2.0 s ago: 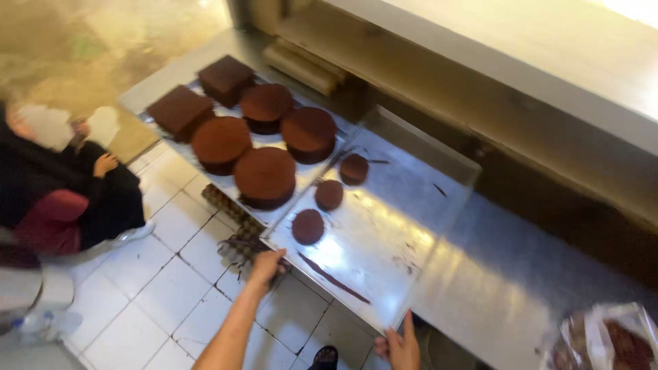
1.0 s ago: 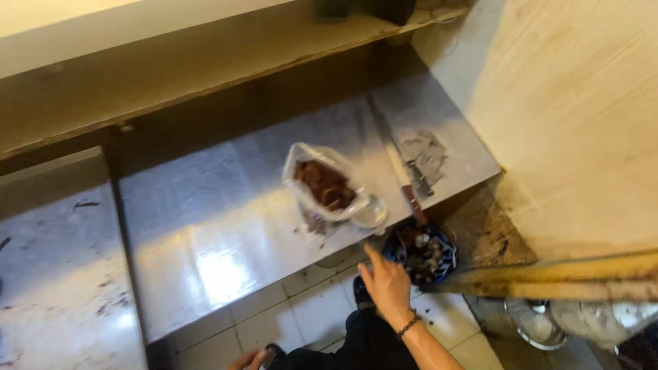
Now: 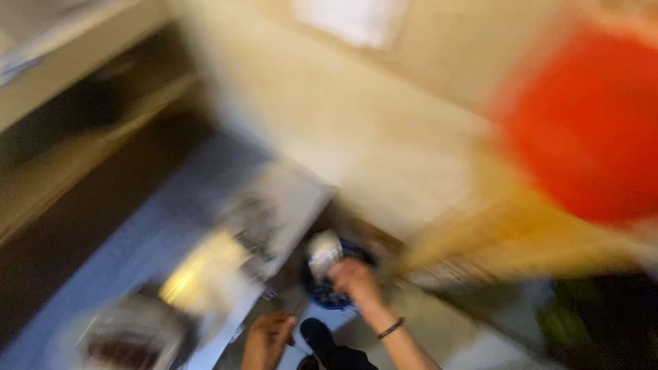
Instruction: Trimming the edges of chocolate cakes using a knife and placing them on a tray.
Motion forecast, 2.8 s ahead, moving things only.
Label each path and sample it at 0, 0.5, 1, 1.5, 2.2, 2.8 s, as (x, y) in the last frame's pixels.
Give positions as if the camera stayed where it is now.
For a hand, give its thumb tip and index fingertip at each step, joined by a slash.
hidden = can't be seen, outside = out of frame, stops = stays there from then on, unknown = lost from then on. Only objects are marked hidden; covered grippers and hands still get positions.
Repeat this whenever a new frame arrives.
metal ring cutter: (325, 254) (498, 355) outside outside hidden hidden
right hand: (335, 278)/(335, 281) outside outside outside outside outside

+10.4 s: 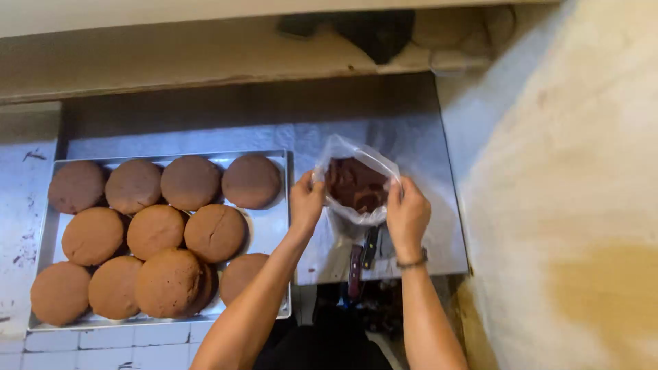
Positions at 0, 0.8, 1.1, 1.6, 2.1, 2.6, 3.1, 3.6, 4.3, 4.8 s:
clear plastic bag of cake trimmings: (356, 183) (314, 214) stops
gray cloth: hidden (427, 231) (436, 235) (375, 212) stops
black-handled knife: (372, 238) (372, 238) (372, 238) (421, 216) (440, 194) (389, 182) (347, 204) (313, 198) (329, 221) (307, 231)
round chocolate cake: (251, 181) (251, 181) (251, 181) (251, 181) (251, 181) (245, 173) (265, 188) (253, 194) (265, 229) (262, 225)
left hand: (322, 180)/(323, 172) (255, 238)/(246, 215) (239, 243)/(239, 225) (199, 253)/(197, 248) (256, 222)/(242, 200) (220, 166)/(208, 155) (251, 179)/(242, 167) (233, 226)/(224, 178) (207, 231)/(239, 216) (198, 214)/(235, 206)
right hand: (393, 178)/(397, 176) (425, 237)/(434, 225) (436, 246)/(443, 235) (417, 239)/(430, 224) (388, 226)/(406, 222) (345, 218)/(352, 216) (309, 215)/(312, 195) (299, 218)/(276, 213) (325, 255)/(330, 253) (294, 261)/(300, 255)

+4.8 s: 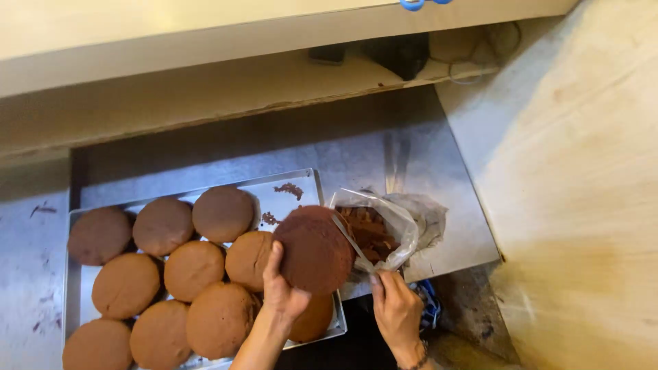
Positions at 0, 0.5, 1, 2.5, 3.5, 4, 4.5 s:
black-handled knife: (357, 249) (366, 243) (387, 245) (388, 247) (384, 253) (401, 215) (372, 246)
round chocolate cake: (313, 250) (321, 260) (339, 276) (323, 259) (342, 293) (342, 255) (337, 273)
left hand: (273, 246)/(300, 233) (288, 246)/(316, 239) (312, 245)/(331, 239) (284, 241)/(317, 228) (336, 246)/(350, 248) (310, 246)/(338, 229) (304, 244)/(329, 238)
right hand: (377, 278)/(380, 271) (388, 271)/(390, 263) (404, 270)/(407, 263) (409, 261)/(410, 249) (401, 265)/(402, 255) (395, 245)/(374, 247) (401, 268)/(402, 248)

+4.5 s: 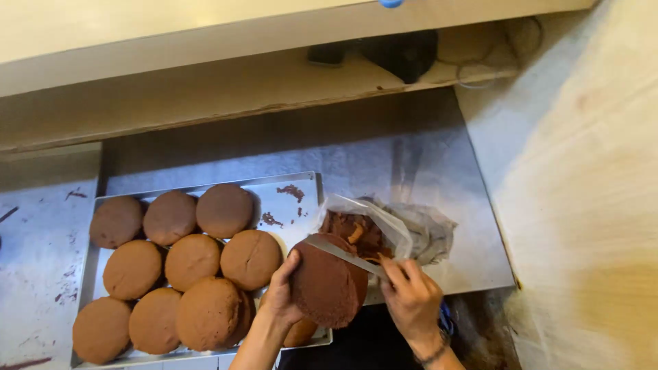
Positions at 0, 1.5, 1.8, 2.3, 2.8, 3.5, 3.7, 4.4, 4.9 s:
black-handled knife: (353, 259) (368, 235) (360, 275) (371, 267) (395, 264) (397, 244) (386, 237) (343, 215) (350, 190)
round chocolate cake: (328, 281) (319, 276) (308, 281) (309, 288) (294, 202) stops
round chocolate cake: (225, 211) (225, 211) (225, 211) (225, 211) (225, 211) (227, 204) (227, 204) (231, 200) (314, 245)
left hand: (290, 249)/(320, 245) (266, 272)/(315, 252) (264, 264)/(302, 255) (276, 260)/(303, 257) (306, 225)/(288, 194) (231, 195)/(219, 191) (230, 184)/(215, 184) (253, 224)/(233, 182) (279, 248)/(310, 231)
right hand: (389, 284)/(391, 263) (373, 275)/(358, 271) (388, 291)/(389, 278) (382, 278)/(386, 269) (400, 274)/(406, 272) (406, 279)/(411, 273) (397, 276)/(395, 269) (347, 247)/(325, 250) (365, 233)/(351, 235)

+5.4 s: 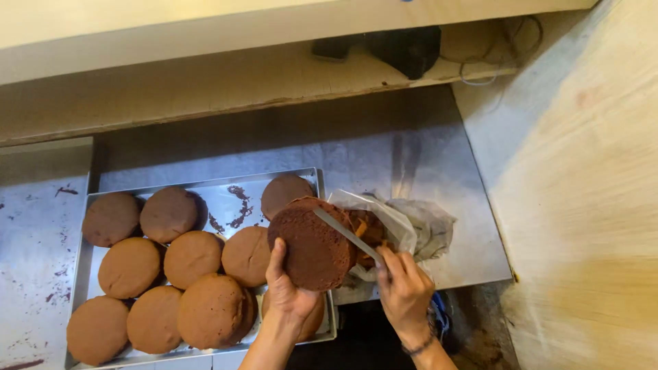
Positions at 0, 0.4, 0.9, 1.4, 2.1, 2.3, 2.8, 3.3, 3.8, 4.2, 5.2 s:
black-handled knife: (354, 238) (364, 244) (344, 239) (367, 253) (374, 214) (373, 251) (367, 270) (332, 257) (387, 226) (363, 262) (368, 234)
round chocolate cake: (311, 244) (319, 256) (333, 273) (336, 288) (327, 260) (319, 264) (328, 290) (340, 307) (340, 262) (327, 276) (340, 288)
left hand: (280, 243)/(305, 229) (289, 246)/(312, 235) (307, 247)/(325, 234) (327, 255)/(345, 249) (282, 257)/(316, 233) (283, 243)/(315, 235) (305, 251)/(331, 243) (342, 276)/(354, 264) (286, 259)/(328, 237) (295, 248)/(321, 242) (340, 261)/(355, 251)
right hand: (382, 263)/(385, 251) (388, 263)/(391, 251) (384, 262)/(388, 250) (395, 270)/(398, 261) (379, 252)/(363, 251) (393, 271)/(395, 263) (393, 279)/(396, 266) (378, 275)/(380, 262) (388, 262)/(371, 262) (394, 280)/(396, 266) (383, 267)/(374, 262)

